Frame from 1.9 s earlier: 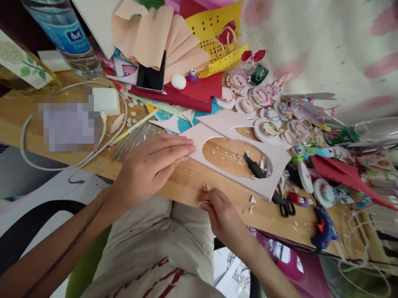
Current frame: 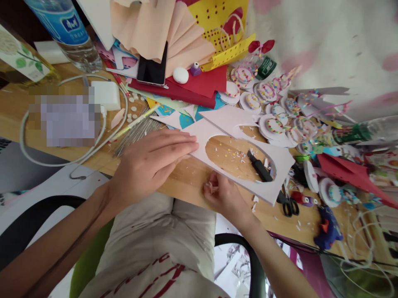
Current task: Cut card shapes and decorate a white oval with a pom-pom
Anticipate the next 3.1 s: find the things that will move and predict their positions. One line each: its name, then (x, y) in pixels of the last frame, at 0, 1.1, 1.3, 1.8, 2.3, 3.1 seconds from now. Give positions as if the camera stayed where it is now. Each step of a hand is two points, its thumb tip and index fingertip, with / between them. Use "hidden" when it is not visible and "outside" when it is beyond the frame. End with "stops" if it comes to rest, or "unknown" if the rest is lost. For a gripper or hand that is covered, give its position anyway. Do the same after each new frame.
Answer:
white foam board with oval hole: (245, 142) (243, 141) (237, 142) (224, 144) (197, 149) (193, 142)
small white foam offcut with scalloped edge: (227, 121) (224, 120) (223, 121) (214, 124) (206, 126) (202, 125)
left hand: (180, 151)/(204, 149) (179, 152)/(202, 151) (173, 153)/(200, 152) (162, 155)/(188, 153) (125, 162)/(143, 153) (121, 161)/(136, 151)

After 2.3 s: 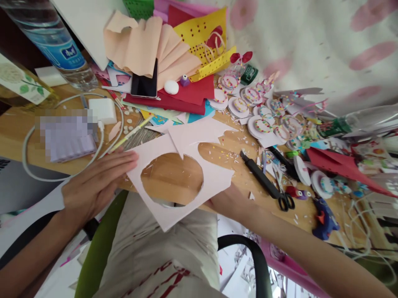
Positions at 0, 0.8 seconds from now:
right hand: (201, 190)/(202, 186) (203, 192)/(204, 195)

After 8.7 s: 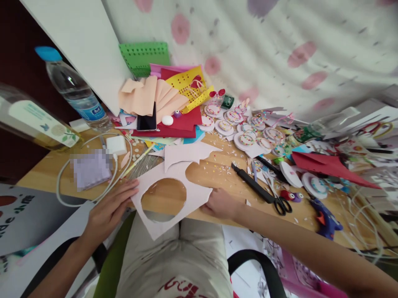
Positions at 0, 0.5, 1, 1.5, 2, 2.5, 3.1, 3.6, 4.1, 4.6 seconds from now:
white foam board with oval hole: (177, 174) (173, 178) (173, 177) (178, 181) (224, 201) stops
small peach paper scrap: hidden hidden hidden (201, 201) (202, 202) (217, 188) (226, 188) (231, 188) stops
left hand: (128, 201)/(139, 191) (126, 204)/(135, 192) (126, 203)/(136, 192) (124, 208)/(142, 198) (191, 191)/(199, 189) (207, 202)/(204, 198) (210, 200)/(209, 203) (205, 202)/(202, 203) (208, 201)/(208, 199) (211, 202)/(205, 204)
right hand: (203, 205)/(201, 204) (198, 204)/(202, 203) (200, 202)/(202, 203) (202, 200)/(205, 204) (202, 200)/(203, 203) (218, 189)/(222, 196) (225, 189)/(228, 197) (227, 187)/(232, 196) stops

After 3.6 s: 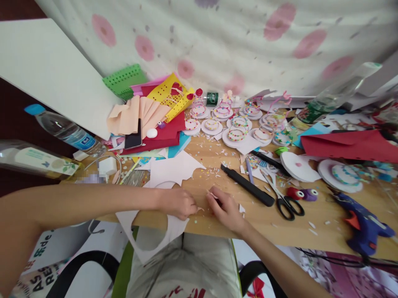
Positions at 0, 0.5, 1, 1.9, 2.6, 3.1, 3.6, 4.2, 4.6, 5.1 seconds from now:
small peach paper scrap: (213, 196) (213, 193) (213, 193) (213, 194) (212, 194) (211, 196) (206, 201) (199, 207) (195, 211) hidden
small peach paper scrap: hidden (197, 207) (196, 208) (195, 210) (199, 211) (200, 210) (197, 202) (194, 191) stops
right hand: (208, 195)/(214, 205) (209, 192)/(214, 204) (209, 192)/(216, 204) (208, 192)/(214, 204) (208, 193)/(215, 205) (207, 194)/(214, 205) (205, 199)/(204, 202) (194, 212)/(194, 209) (193, 210)/(196, 215) (191, 210)/(196, 215)

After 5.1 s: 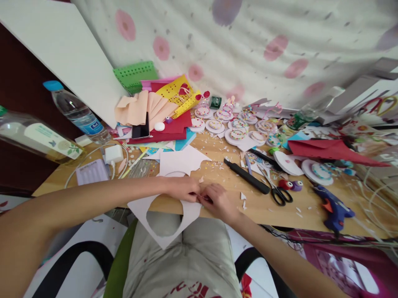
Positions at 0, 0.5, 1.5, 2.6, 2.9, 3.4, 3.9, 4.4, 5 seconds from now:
small peach paper scrap: hidden hidden (197, 193) (204, 193) (205, 193) (205, 187) (206, 179) (196, 202) (195, 236)
left hand: (193, 197)/(192, 202) (193, 197)/(194, 201) (190, 188)/(189, 195) (193, 197)/(196, 195) (197, 194)/(197, 194) (204, 187)/(203, 186) (204, 182)/(203, 189) (197, 190)/(199, 201) (197, 230)/(197, 245)
right hand: (199, 195)/(203, 200) (199, 195)/(202, 200) (197, 192)/(198, 197) (201, 192)/(201, 197) (201, 191)/(201, 196) (204, 183)/(203, 189) (207, 182)/(204, 183) (203, 206)/(193, 193) (203, 199)/(199, 196)

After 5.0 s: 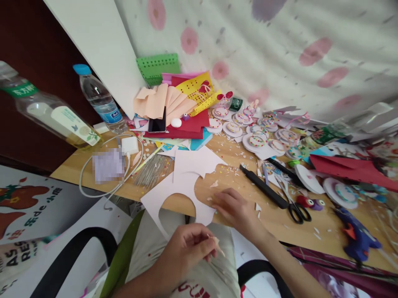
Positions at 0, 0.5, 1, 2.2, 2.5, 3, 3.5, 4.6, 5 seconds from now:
small peach paper scrap: (216, 244) (207, 233) (201, 217) (201, 216) (199, 213) (192, 210) (198, 202) hidden hidden
left hand: (220, 239)/(216, 253) (209, 227)/(207, 240) (204, 214)/(201, 228) (205, 212)/(201, 224) (203, 208)/(198, 221) (197, 204)/(193, 217) (197, 209)/(201, 213) (191, 210)/(199, 212) (190, 210)/(198, 213)

